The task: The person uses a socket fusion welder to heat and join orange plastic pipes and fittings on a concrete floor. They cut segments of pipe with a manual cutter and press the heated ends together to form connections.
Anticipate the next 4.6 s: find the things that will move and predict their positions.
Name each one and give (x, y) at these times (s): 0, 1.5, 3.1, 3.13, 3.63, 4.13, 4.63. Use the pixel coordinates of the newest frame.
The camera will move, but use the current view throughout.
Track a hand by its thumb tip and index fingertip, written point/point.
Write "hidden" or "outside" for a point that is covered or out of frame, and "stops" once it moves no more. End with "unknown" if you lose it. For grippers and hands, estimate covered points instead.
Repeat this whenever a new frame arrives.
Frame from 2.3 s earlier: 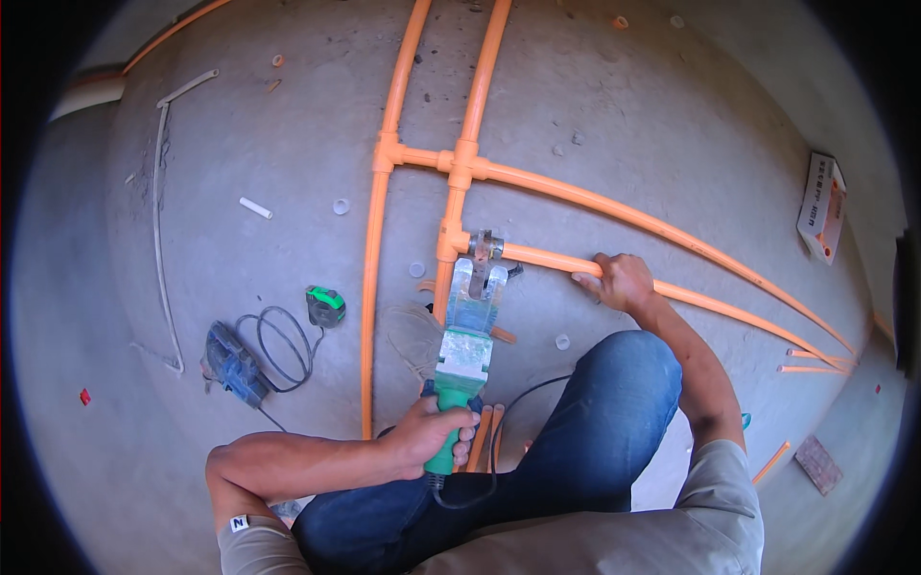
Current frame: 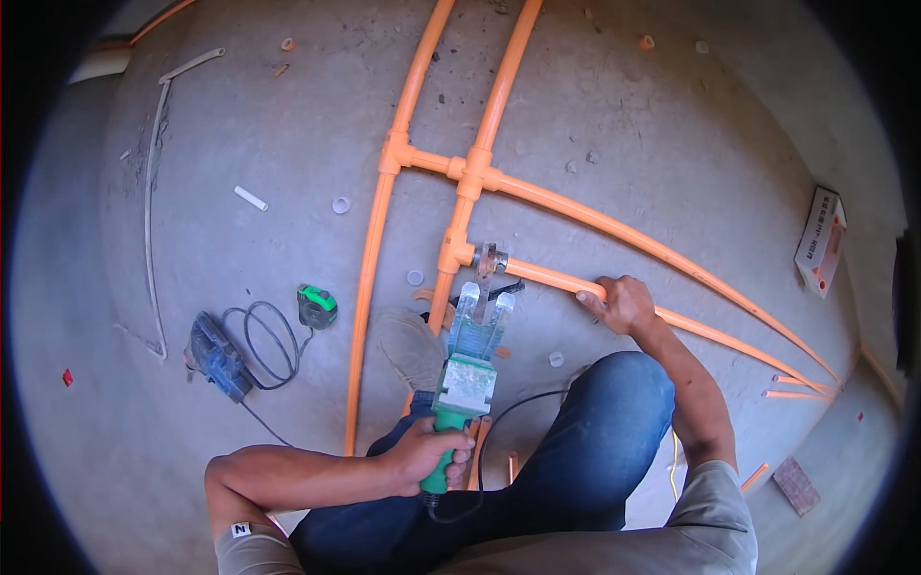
green socket fusion welder: (468, 377) hidden (475, 378) (473, 377) (455, 362) (459, 355) (463, 362)
right hand: (579, 291)/(604, 295) (579, 291)/(603, 300) (581, 290)/(602, 297) (581, 290)/(602, 298) (578, 287)/(598, 292) (595, 293)/(613, 284) (599, 294)/(620, 289)

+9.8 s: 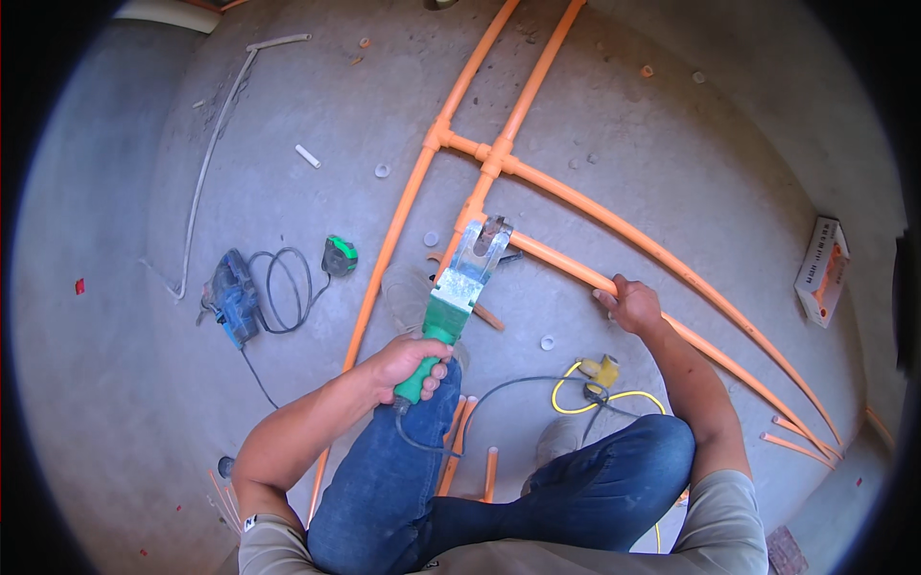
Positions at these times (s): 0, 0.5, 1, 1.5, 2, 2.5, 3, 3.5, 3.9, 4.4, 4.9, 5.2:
green socket fusion welder: (453, 299) (452, 299) (491, 307) (484, 309) (324, 243) (398, 178) (423, 188) (423, 186) (422, 186) (423, 187) (425, 190) (433, 193)
long orange plastic pipe: (673, 323) (675, 324) (695, 335) (712, 336) (686, 330) (669, 319) (658, 316) (656, 315) (656, 315) (648, 310) (642, 309) (641, 305)
left hand: (451, 347)/(446, 353) (450, 348)/(447, 350) (476, 358)/(471, 363) (471, 364)/(467, 368) (378, 287)/(372, 289) (443, 211)/(441, 193) (456, 219)/(457, 194) (460, 219)/(460, 208) (461, 219)/(458, 211) (462, 220)/(460, 208) (466, 222)/(462, 215) (470, 223)/(464, 197)
right hand: (599, 291)/(620, 290) (599, 291)/(620, 289) (626, 297)/(647, 297) (643, 295)/(661, 296) (618, 293)/(631, 284) (592, 281)/(609, 279) (584, 280)/(603, 278) (583, 279)/(600, 277) (582, 280)/(600, 279) (574, 276)/(590, 273) stops

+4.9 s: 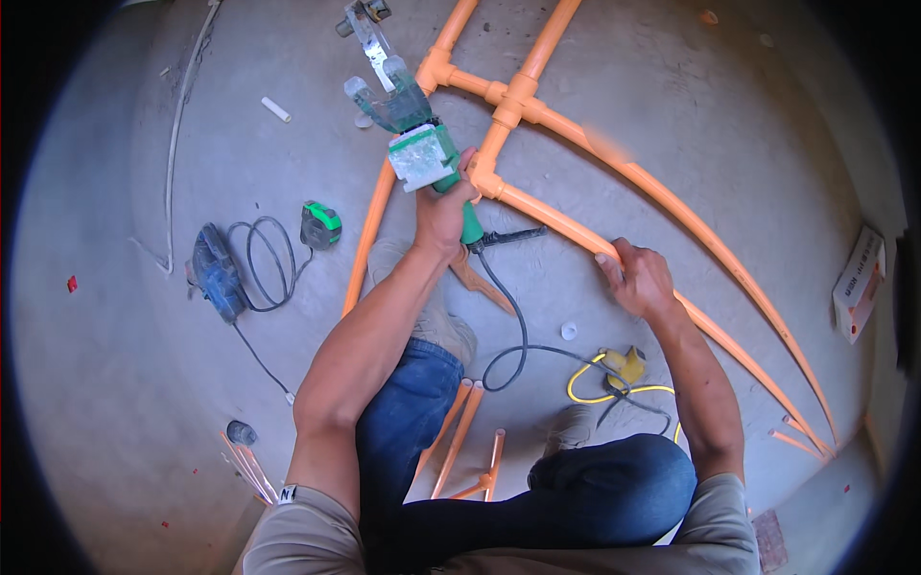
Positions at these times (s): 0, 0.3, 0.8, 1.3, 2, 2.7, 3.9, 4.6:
green socket fusion welder: (419, 142) (430, 146) (437, 145) (450, 143) (455, 142) (444, 132) (226, 414) (318, 269)
long orange plastic pipe: (682, 305) (682, 300) (676, 293) (681, 294) (685, 298) (691, 305) (728, 328) (706, 335)
left hand: (473, 184)/(468, 174) (478, 184)/(471, 150) (479, 184)/(473, 161) (484, 183)/(475, 152) (483, 180)/(477, 148) (479, 175)/(475, 148) (325, 427)/(326, 419) (394, 300)/(396, 292)
right hand: (601, 252)/(619, 252) (600, 251)/(617, 253) (598, 248)/(616, 253) (598, 245)/(617, 251) (597, 244)/(616, 248) (598, 242)/(617, 247) (686, 293)/(709, 262) (574, 319)/(571, 252)

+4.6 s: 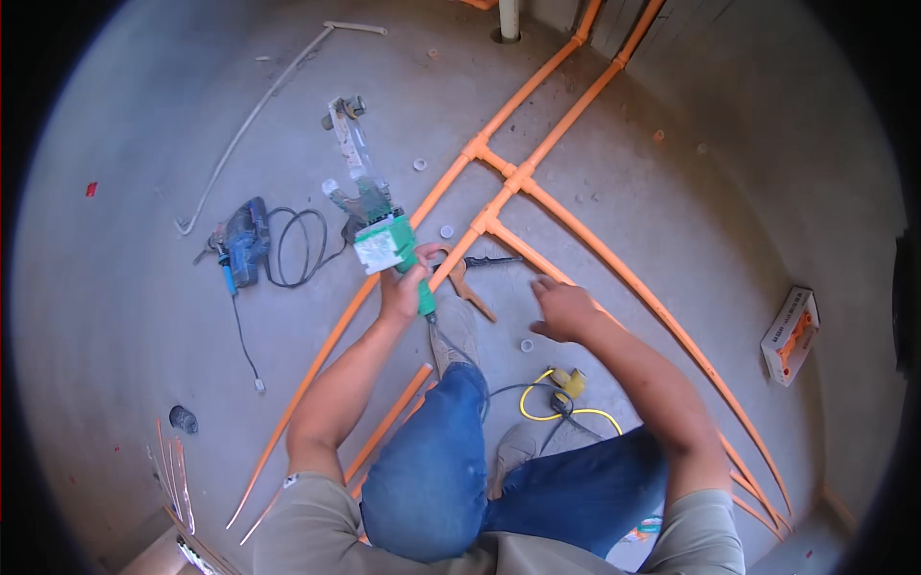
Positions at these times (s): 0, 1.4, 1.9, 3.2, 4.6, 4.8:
green socket fusion welder: (381, 230) (381, 260) (374, 265) (379, 259) (462, 205) (481, 204)
orange and black pipe cutter: (462, 280) (657, 216) (661, 227) stops
left hand: (424, 267)/(426, 263) (424, 289)/(425, 287) (422, 297)/(424, 291) (426, 294)/(428, 290) (467, 240)/(471, 220) (485, 238)/(482, 227)
right hand: (536, 325)/(539, 280) (645, 240)/(651, 227) (477, 243)/(478, 238) (451, 272)/(457, 272) (585, 308)/(595, 299) (592, 315)/(597, 304)

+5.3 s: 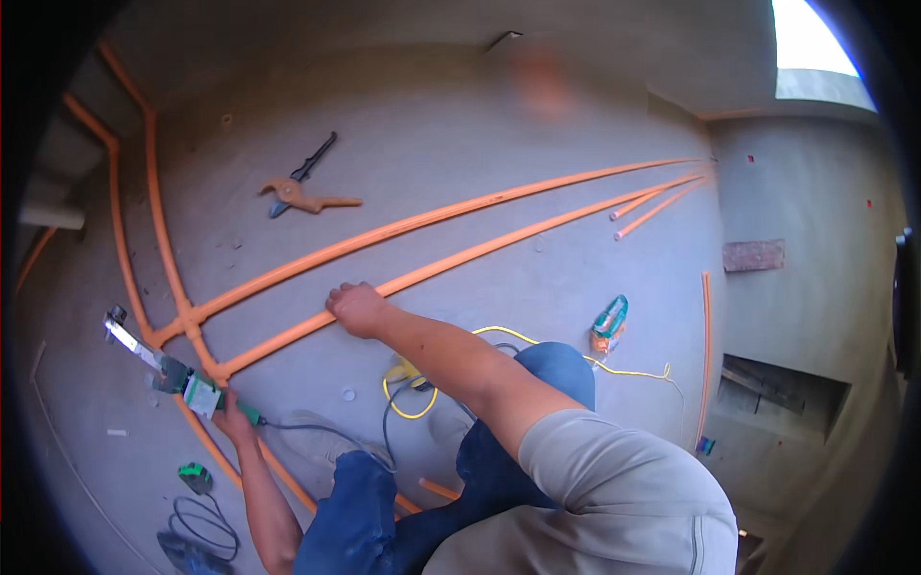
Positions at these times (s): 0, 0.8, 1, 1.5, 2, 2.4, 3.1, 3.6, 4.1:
green socket fusion welder: (190, 388) (165, 409) (201, 377) (193, 377) (179, 386) (182, 382) (185, 384) (195, 384) (183, 435)
long orange plastic pipe: (453, 260) (410, 268) (439, 267) (440, 262) (488, 245) (492, 246) (417, 276) (411, 282) (430, 268)
left hand: (232, 388)/(216, 376) (225, 391)/(211, 383) (239, 382)/(226, 377) (232, 385)/(218, 380) (221, 390)/(204, 373) (224, 387)/(215, 377) (227, 384)/(207, 365) (235, 386)/(221, 378) (240, 437)/(232, 422)
right hand: (346, 310)/(339, 308) (346, 307)/(340, 305) (374, 287)/(366, 281) (384, 280)/(377, 276) (470, 250)/(465, 244) (474, 250)/(471, 247) (362, 309)/(354, 299) (356, 306)/(348, 303) (458, 372)/(441, 347)

